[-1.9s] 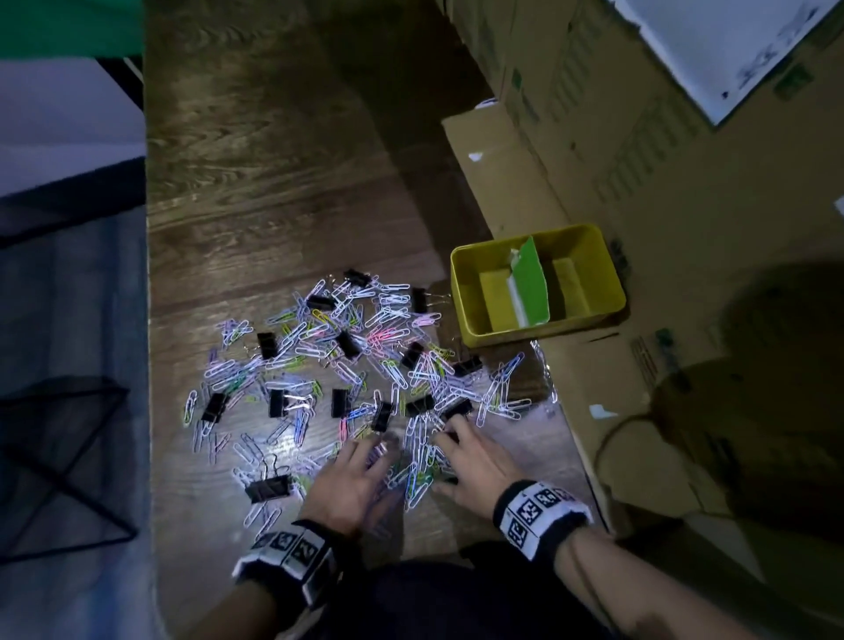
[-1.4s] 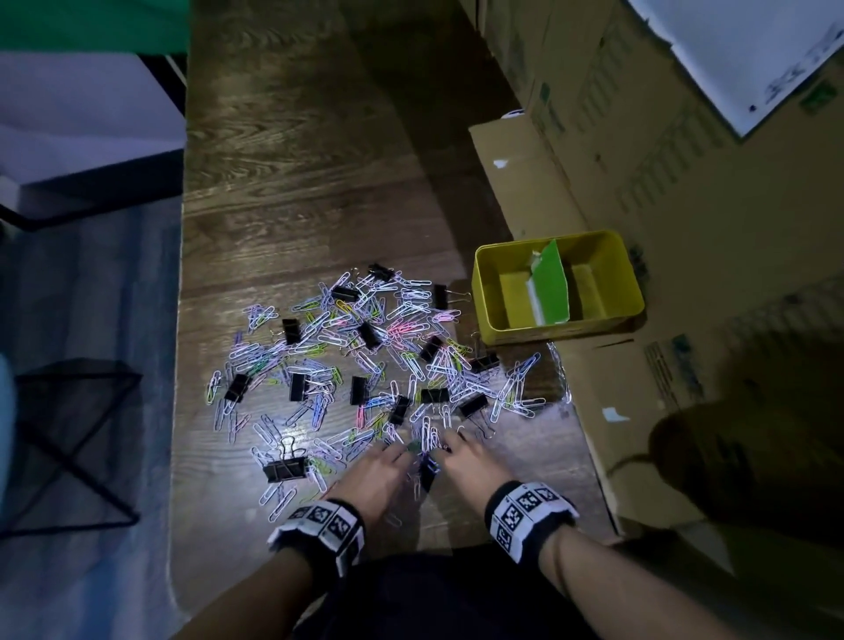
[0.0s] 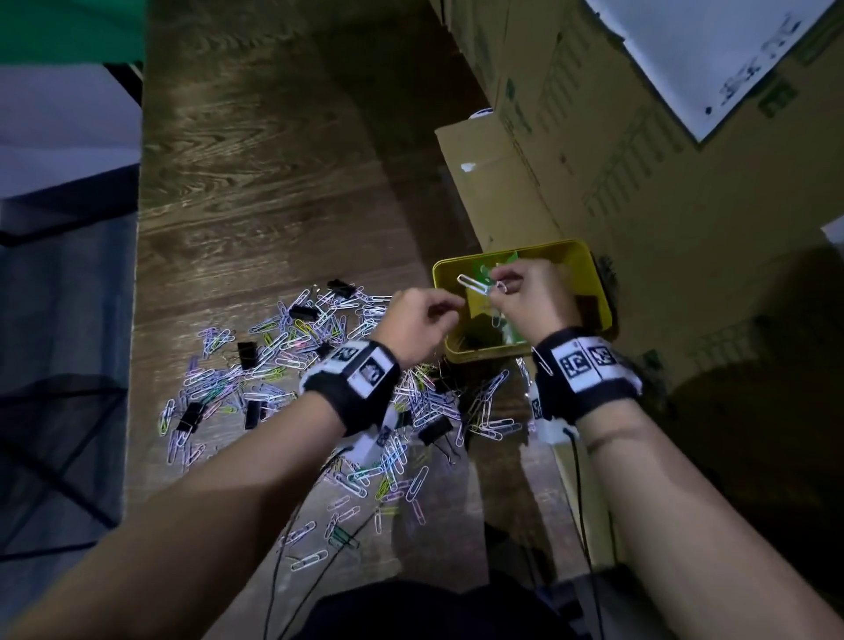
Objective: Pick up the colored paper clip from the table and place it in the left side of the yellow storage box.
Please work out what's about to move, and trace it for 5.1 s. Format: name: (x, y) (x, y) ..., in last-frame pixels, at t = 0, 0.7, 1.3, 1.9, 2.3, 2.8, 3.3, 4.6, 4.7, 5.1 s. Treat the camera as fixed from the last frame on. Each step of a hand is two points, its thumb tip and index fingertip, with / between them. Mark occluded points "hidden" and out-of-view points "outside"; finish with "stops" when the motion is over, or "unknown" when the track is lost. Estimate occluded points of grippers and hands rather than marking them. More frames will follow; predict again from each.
bunch of colored paper clips: (485, 286) (475, 327) (475, 327) (475, 327) (475, 327) (475, 327) hidden hidden hidden hidden
bunch of colored paper clips: hidden (474, 414) (447, 460) (396, 455) (399, 466) (427, 376) (503, 270) hidden hidden hidden
large black binder clip: (240, 502) (240, 502) (240, 502) (240, 502) (240, 502) (240, 502) (240, 502) (240, 502) (241, 500) (243, 454)
left hand: (456, 315)/(464, 303) (432, 423)/(426, 409) (375, 520)/(366, 471) (375, 501)/(383, 476) (366, 480)/(380, 466) (388, 375)/(398, 358) (467, 314)/(485, 301) (276, 555)/(272, 560) (251, 536)/(250, 543) (241, 532)/(233, 499)
right hand: (491, 290)/(489, 271) (488, 414)/(480, 380) (436, 487)/(457, 423) (423, 474)/(403, 460) (417, 469)/(411, 457) (454, 413)/(457, 398) (493, 288)/(500, 268) (333, 553)/(332, 544) (345, 537)/(339, 526) (359, 520)/(387, 474)

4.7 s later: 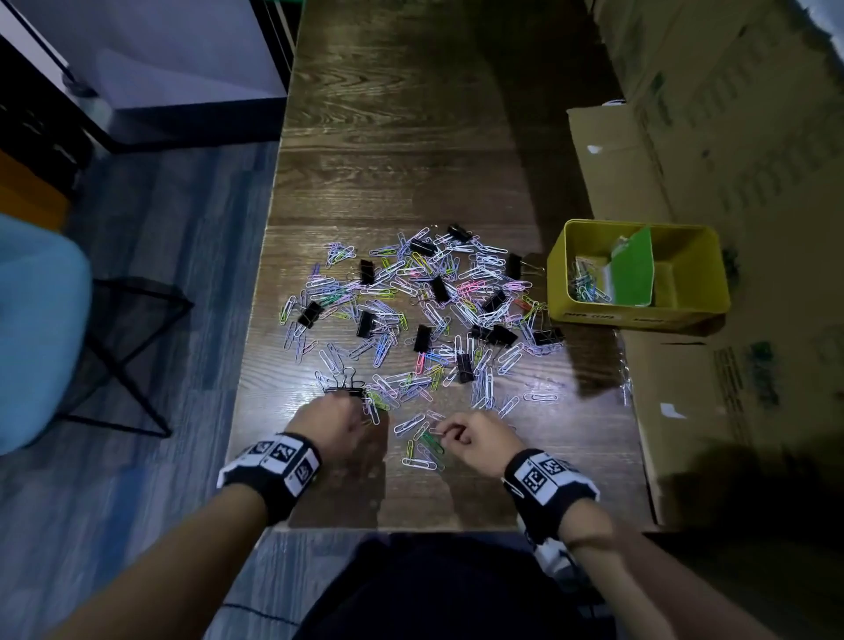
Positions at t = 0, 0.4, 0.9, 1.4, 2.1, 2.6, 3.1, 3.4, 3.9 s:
yellow storage box with green divider: (638, 273) (638, 273) (638, 273) (638, 273) (638, 273) (638, 273) (661, 306) stops
bunch of colored paper clips: (421, 435) (421, 435) (436, 420) (440, 417) (555, 292) (639, 241) hidden hidden hidden
large black binder clip: (347, 393) (352, 355) stops
left hand: (357, 422)/(355, 428) (344, 419)/(338, 392) (424, 436)/(425, 404) (420, 419)/(426, 402) (513, 302)/(510, 292) (622, 299)/(600, 300) (580, 309)/(602, 319) (467, 333)/(471, 344) (390, 443)/(421, 409)
right hand: (442, 442)/(435, 433) (454, 433)/(480, 402) (440, 450)/(446, 406) (455, 426)/(442, 415) (575, 320)/(583, 299) (622, 251)/(623, 235) (626, 301)/(607, 285) (559, 305)/(547, 293) (456, 370)/(446, 354)

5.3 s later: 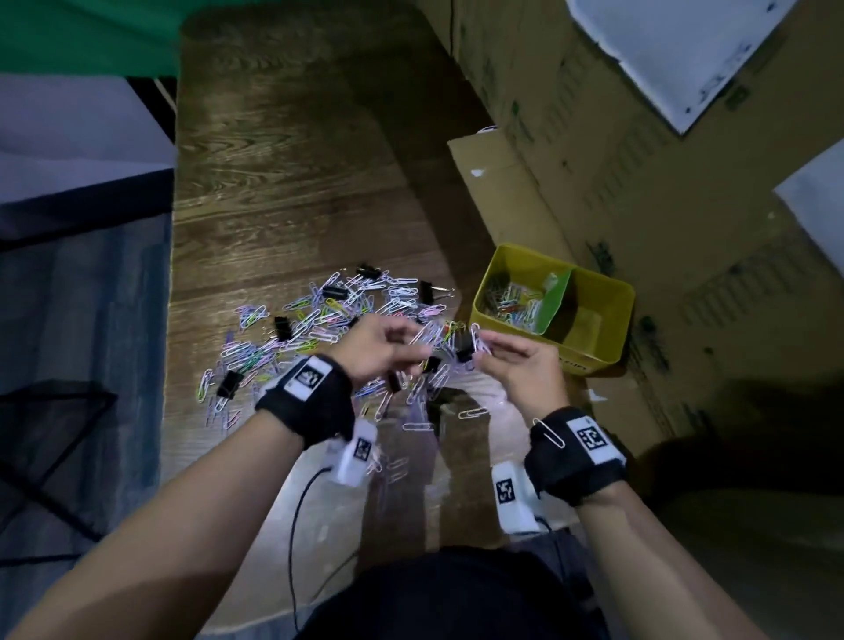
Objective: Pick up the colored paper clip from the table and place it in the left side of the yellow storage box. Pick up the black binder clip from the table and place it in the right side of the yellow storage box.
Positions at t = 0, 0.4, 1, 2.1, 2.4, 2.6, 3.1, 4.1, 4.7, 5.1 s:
bunch of colored paper clips: (448, 343) (520, 273) hidden hidden hidden hidden hidden hidden hidden hidden
bunch of colored paper clips: hidden hidden (428, 400) (384, 444) (387, 449) (387, 445) (392, 449) (461, 328) (500, 293) hidden
left hand: (427, 355)/(423, 345) (510, 283)/(507, 284) (469, 444)/(487, 413) (387, 478)/(374, 439) (384, 480)/(382, 429) (378, 469)/(386, 441) (377, 471)/(382, 452) (451, 352)/(439, 337) (478, 300)/(485, 295) (368, 454)/(383, 435)
right hand: (472, 359)/(478, 333) (522, 278)/(522, 260) (475, 325)/(467, 319) (402, 504)/(397, 420) (402, 476)/(389, 434) (408, 458)/(396, 448) (408, 454)/(402, 452) (483, 336)/(487, 316) (503, 285)/(499, 274) (416, 387)/(406, 376)

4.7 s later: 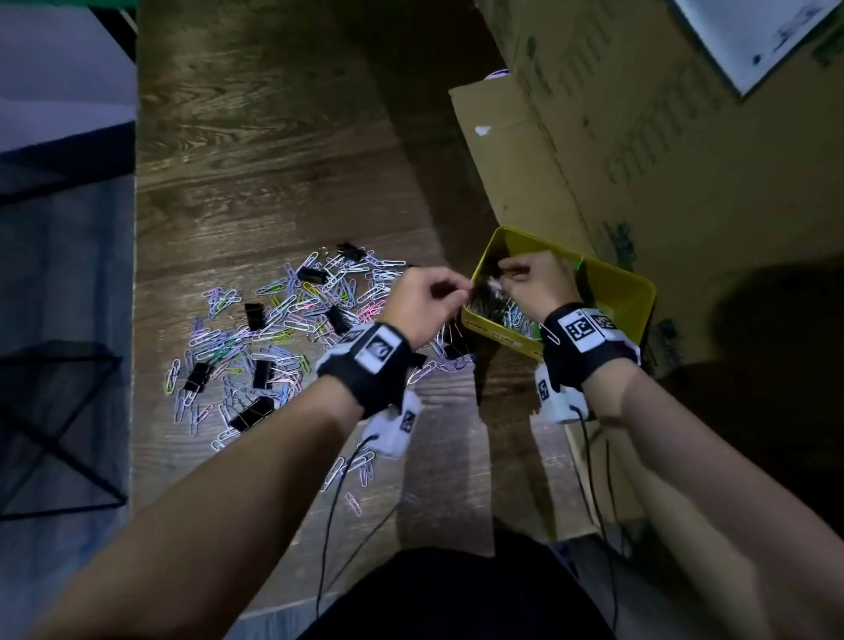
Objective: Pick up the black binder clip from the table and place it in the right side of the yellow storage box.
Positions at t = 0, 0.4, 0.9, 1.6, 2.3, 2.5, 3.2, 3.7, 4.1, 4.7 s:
bunch of colored paper clips: (351, 470) (351, 470) (338, 476) (361, 501) (364, 478) (369, 479) (374, 460) (410, 355) (518, 272) hidden
left hand: (466, 298)/(474, 293) (338, 465)/(359, 440) (347, 502)/(332, 447) (339, 502)/(357, 467) (353, 484)/(367, 463) (357, 480)/(368, 458) (354, 457)/(360, 429) (408, 370)/(403, 359) (511, 292)/(512, 284) (348, 330)/(346, 315)
right hand: (499, 276)/(497, 262) (390, 398)/(379, 385) (375, 497)/(357, 434) (384, 497)/(386, 481) (396, 485)/(387, 474) (402, 484)/(392, 470) (384, 470)/(385, 454) (429, 374)/(426, 347) (514, 288)/(516, 270) (391, 311)/(380, 292)

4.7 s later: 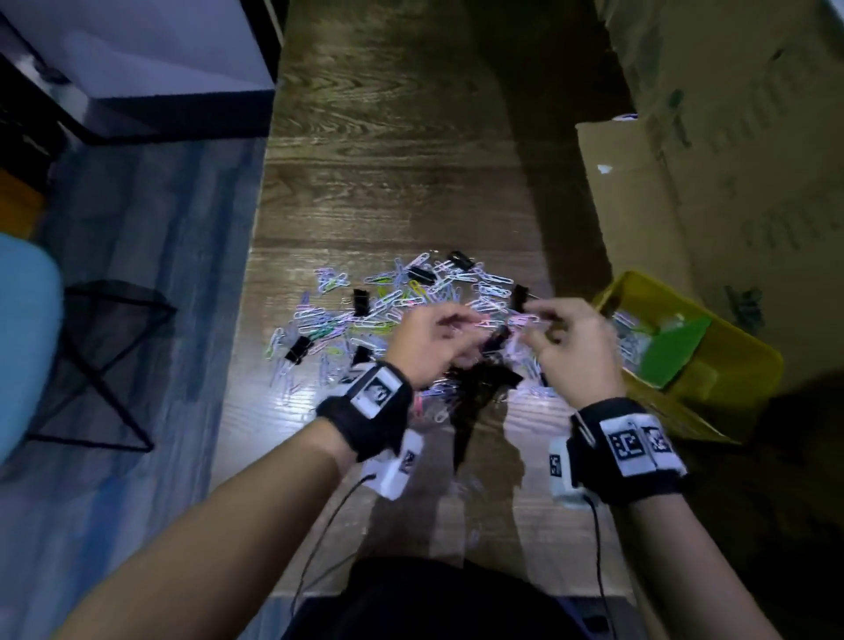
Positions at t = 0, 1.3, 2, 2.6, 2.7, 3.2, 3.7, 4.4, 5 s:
bunch of colored paper clips: hidden hidden (373, 425) (430, 440) (440, 447) (420, 461) (440, 446) (463, 423) (666, 328)
left hand: (481, 338)/(482, 324) (329, 344)/(336, 312) (341, 387)/(349, 352) (430, 475)/(425, 429) (435, 478)/(441, 433) (390, 496)/(379, 484) (434, 494)/(436, 432) (430, 425)/(436, 420) (641, 332)/(646, 325)
right hand: (527, 329)/(520, 308) (376, 340)/(371, 310) (398, 368)/(389, 352) (441, 503)/(461, 503) (433, 489)/(447, 485) (437, 516)/(453, 516) (438, 473)/(457, 416) (498, 436)/(504, 413) (668, 339)/(677, 320)

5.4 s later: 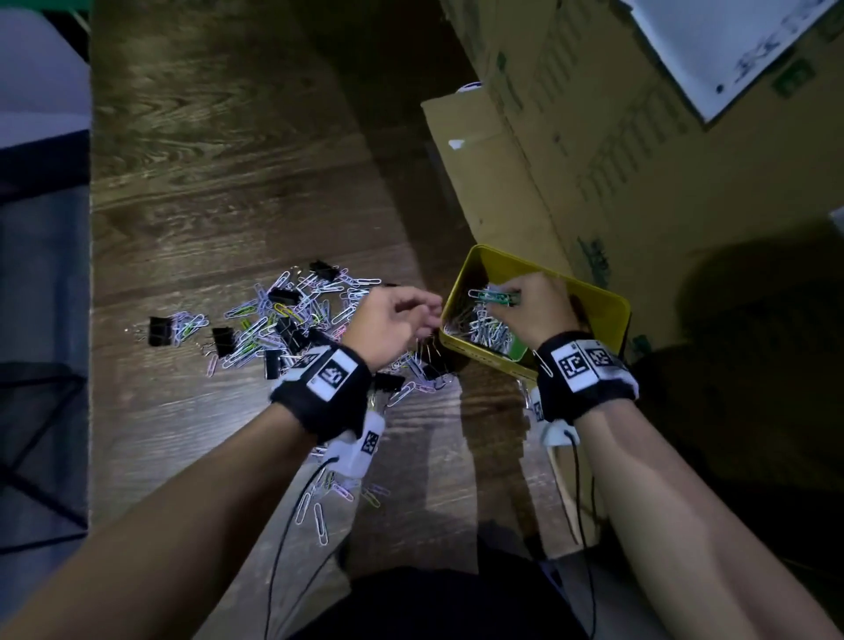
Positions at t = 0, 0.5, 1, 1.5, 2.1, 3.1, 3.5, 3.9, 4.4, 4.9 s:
bunch of colored paper clips: (332, 491) (332, 491) (321, 485) (327, 471) (335, 448) (513, 292) (495, 298) hidden hidden hidden
black binder clip: (314, 398) (314, 398) (314, 398) (314, 398) (314, 398) (314, 398) (314, 398) (314, 398) (307, 403) (358, 374)
left hand: (422, 311)/(440, 307) (323, 455)/(344, 438) (320, 547)/(312, 461) (312, 486)/(322, 470) (322, 464)/(319, 461) (486, 323)/(490, 317) (361, 331)/(377, 325) (280, 387)/(283, 369) (249, 373)/(256, 359) (296, 444)/(310, 411)
right hand: (485, 305)/(493, 290) (384, 374)/(382, 364) (330, 523)/(342, 430) (341, 471)/(333, 446) (344, 453)/(342, 429) (508, 294)/(514, 278) (476, 308)/(489, 274) (336, 409)/(325, 379) (301, 423)/(291, 385) (340, 384)/(342, 353)

